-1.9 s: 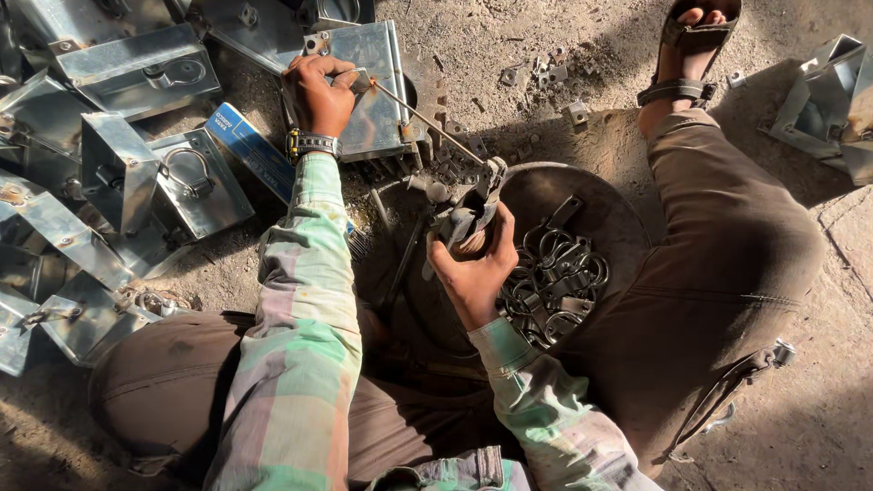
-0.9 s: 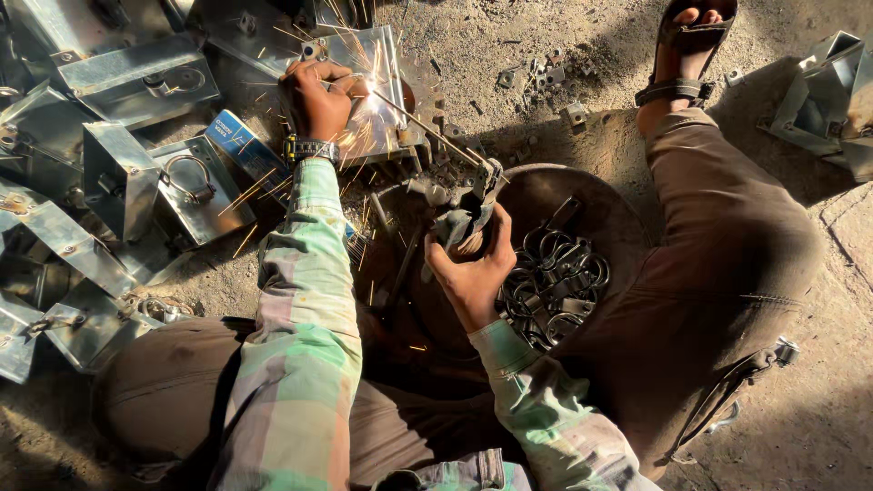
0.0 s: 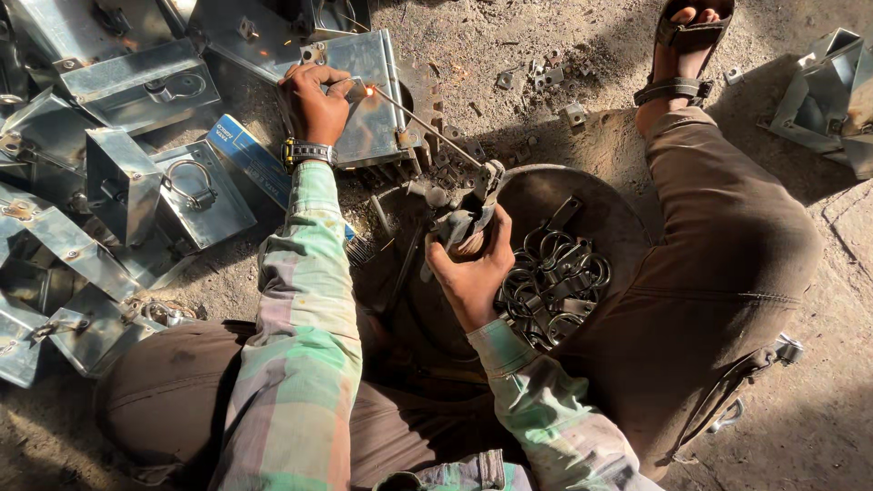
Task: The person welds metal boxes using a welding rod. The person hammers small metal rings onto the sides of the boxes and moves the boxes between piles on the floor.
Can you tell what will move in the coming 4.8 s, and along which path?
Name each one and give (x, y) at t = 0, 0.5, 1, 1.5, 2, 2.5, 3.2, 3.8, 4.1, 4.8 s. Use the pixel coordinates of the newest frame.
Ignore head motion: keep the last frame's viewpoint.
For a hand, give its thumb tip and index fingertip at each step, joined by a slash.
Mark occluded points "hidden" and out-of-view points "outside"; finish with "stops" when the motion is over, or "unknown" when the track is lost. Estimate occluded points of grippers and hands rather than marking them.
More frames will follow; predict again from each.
electrode holder with welding rod: (472, 214) (469, 211) (473, 211) (524, 205) (542, 210) (557, 209) (485, 222) (497, 200) (504, 202) (526, 203)
galvanized metal box: (359, 100) (359, 96) (363, 94) (359, 100) (363, 103) (355, 97) (373, 110) stops
left hand: (350, 82)/(342, 79) (351, 79)/(343, 78) (346, 79)/(338, 77) (348, 80)/(340, 79) (361, 103)/(302, 91) (400, 122)/(321, 134) (326, 111)/(324, 101) (311, 116)/(312, 102) stops
right hand: (434, 236)/(481, 199) (430, 235)/(474, 200) (437, 234)/(482, 198) (472, 216)/(529, 193) (488, 214)/(539, 198) (511, 212)/(553, 200) (442, 247)/(490, 210) (456, 228)/(498, 194) (462, 223)/(502, 195) (485, 222)/(520, 196)

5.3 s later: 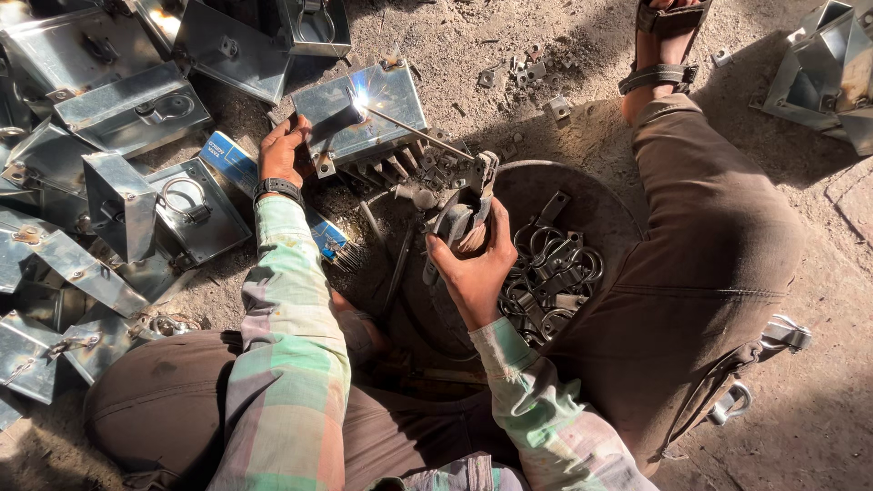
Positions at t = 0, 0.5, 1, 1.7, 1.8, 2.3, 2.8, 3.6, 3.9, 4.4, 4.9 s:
electrode holder with welding rod: (469, 205) (472, 204) (477, 199) (488, 199) (487, 198) (482, 199) (535, 200) (416, 237) (420, 230) (383, 240) (403, 243)
galvanized metal box: (359, 116) (359, 114) (359, 114) (359, 113) (360, 113) (360, 112) (361, 110) (338, 104) stops
left hand: (304, 124)/(304, 117) (303, 127)/(303, 116) (302, 128)/(304, 117) (305, 126)/(305, 118) (305, 125)/(305, 116) (304, 125)/(305, 119) (301, 120)/(301, 112) (288, 73)/(286, 82) (290, 69)/(285, 78) stops
right hand: (433, 236)/(475, 193) (436, 235)/(477, 193) (441, 228)/(481, 190) (450, 224)/(490, 188) (448, 224)/(487, 188) (446, 226)/(481, 190) (476, 224)/(533, 192) (390, 268)/(431, 215) (388, 263)/(432, 208) (365, 275)/(394, 220) (372, 278)/(415, 224)

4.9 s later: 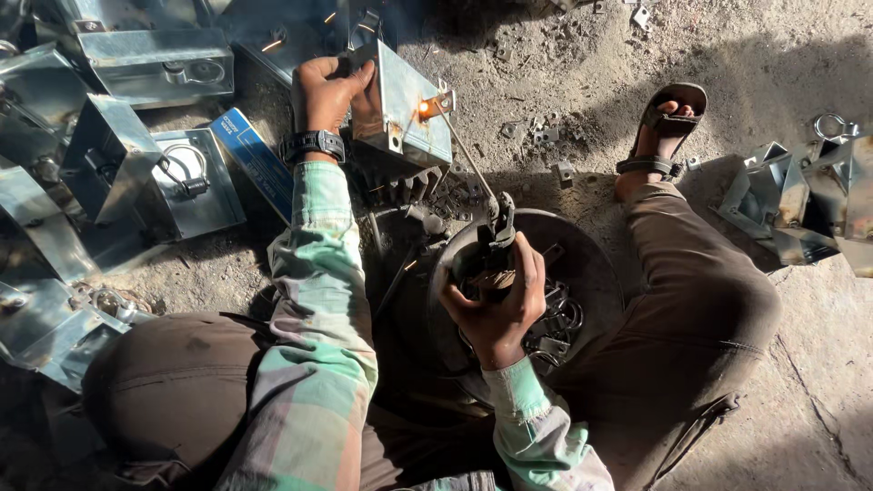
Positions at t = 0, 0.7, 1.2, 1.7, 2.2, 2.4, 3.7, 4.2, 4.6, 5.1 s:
electrode holder with welding rod: (494, 245) (490, 237) (499, 235) (723, 272) (781, 311) (807, 306) (554, 213) (552, 201) (512, 193) (512, 193)
galvanized metal box: (401, 106) (403, 105) (407, 103) (403, 110) (417, 127) (437, 166) hidden hidden hidden hidden
left hand: (371, 62)/(360, 69) (374, 65)/(362, 69) (370, 67)/(352, 65) (354, 72)/(350, 76) (382, 87)/(392, 106) (424, 113)/(430, 127) (383, 181)/(366, 176) (385, 183)/(368, 178) (371, 176)/(359, 166) (357, 130)/(352, 123)
right hand: (446, 272)/(519, 231) (446, 262)/(512, 222) (449, 263)/(517, 224) (573, 254)/(666, 245) (611, 257)/(686, 248) (620, 250)/(701, 249) (554, 196)/(562, 199) (565, 187)/(586, 204) outside outside

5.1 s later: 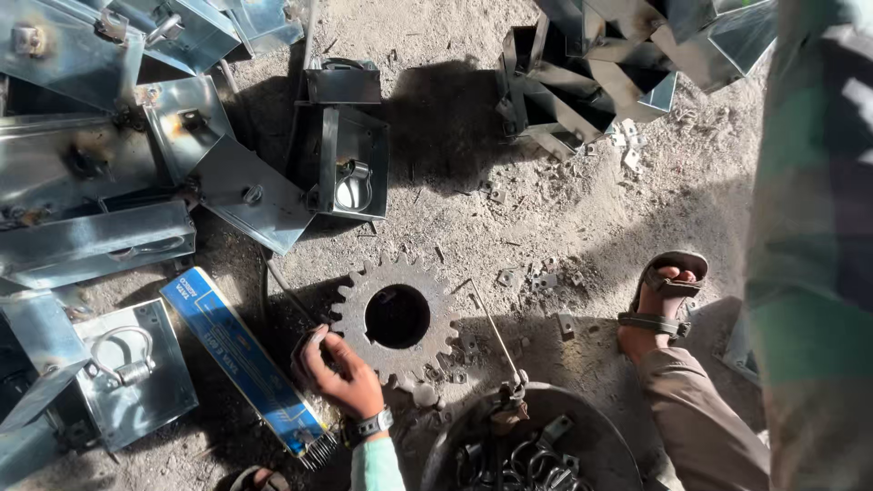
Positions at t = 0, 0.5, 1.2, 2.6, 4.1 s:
galvanized metal box: hidden (434, 235) (388, 273) (388, 273) (415, 279)
ball-peen hammer: (420, 409) (420, 409) (420, 409) hidden (405, 399)
metal ring with latch tab: hidden hidden hidden (540, 420) (412, 244)
left hand: (326, 331)/(322, 322) (293, 328)/(278, 319) (311, 315)/(303, 310) (524, 442)/(505, 401) (399, 219)/(398, 221)
right hand: (619, 112)/(651, 98) (403, 284)/(405, 271) (547, 383)/(565, 383) (589, 386)/(587, 422) (398, 406)/(394, 415)

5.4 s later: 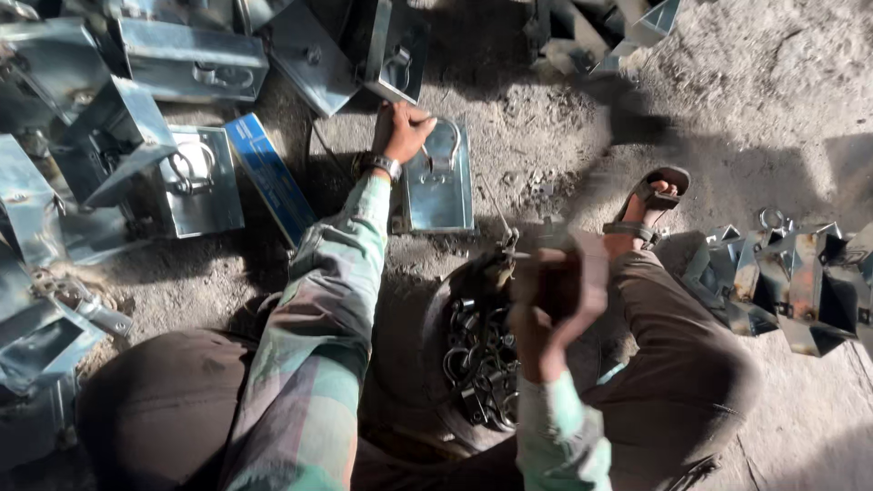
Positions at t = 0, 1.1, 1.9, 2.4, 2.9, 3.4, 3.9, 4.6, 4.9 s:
galvanized metal box: (436, 177) (441, 175) (442, 180) (437, 188) (434, 182) (424, 183) (434, 190) (424, 132) (390, 123)
ball-peen hammer: (593, 184) (593, 205) (766, 319) (493, 209) (477, 195) (495, 194) (533, 198) (557, 199) (562, 191)
left hand: (440, 115)/(426, 110) (431, 116)/(421, 119) (434, 123)/(419, 121) (425, 123)/(408, 107) (426, 123)/(410, 113) (436, 182)/(412, 114) (441, 241)/(448, 161) (423, 144)/(411, 120) (410, 105)/(376, 70)
right hand: (533, 269)/(567, 234) (555, 262)/(561, 238) (534, 275)/(550, 251) (487, 256)/(501, 239) (472, 241)/(482, 226) (495, 251)/(507, 227) (520, 239)/(519, 231) (537, 241)/(535, 234) (534, 255)/(552, 234)

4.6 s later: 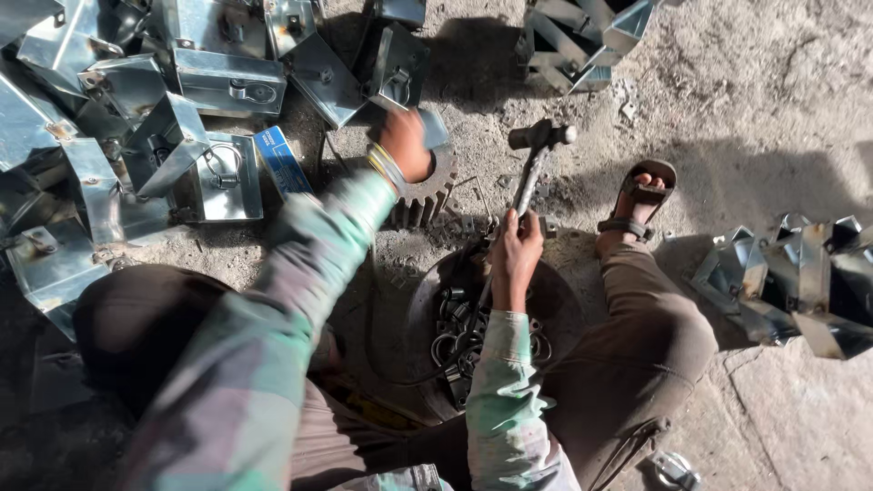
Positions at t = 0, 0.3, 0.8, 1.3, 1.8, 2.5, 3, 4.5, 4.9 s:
electrode holder with welding rod: (468, 223) (468, 223) (468, 223) (468, 223) (468, 223) (468, 223) (468, 223) (470, 251) (502, 244)
galvanized metal box: (420, 134) (391, 127) (392, 115) (396, 109) (403, 163) (387, 124) (391, 116) (380, 158) (392, 159)
ball-peen hammer: (531, 177) (514, 154) (402, 174) (444, 170) (443, 140) (445, 137) (410, 179) (359, 303) (359, 303)
left hand: (418, 143)/(407, 123) (405, 110)/(377, 83) (401, 112)/(378, 78) (411, 105)/(401, 67) (416, 210)/(419, 204) (394, 124)/(385, 94) (402, 108)/(373, 73) (387, 146)/(389, 146) (387, 137)/(389, 134)
right hand: (513, 216)/(515, 214) (498, 219)/(517, 202) (424, 216)/(432, 210) (449, 214)/(462, 206) (457, 202)/(472, 183) (453, 203)/(477, 171) (420, 222)/(434, 201) (437, 272)/(484, 262) (458, 252)/(495, 248)

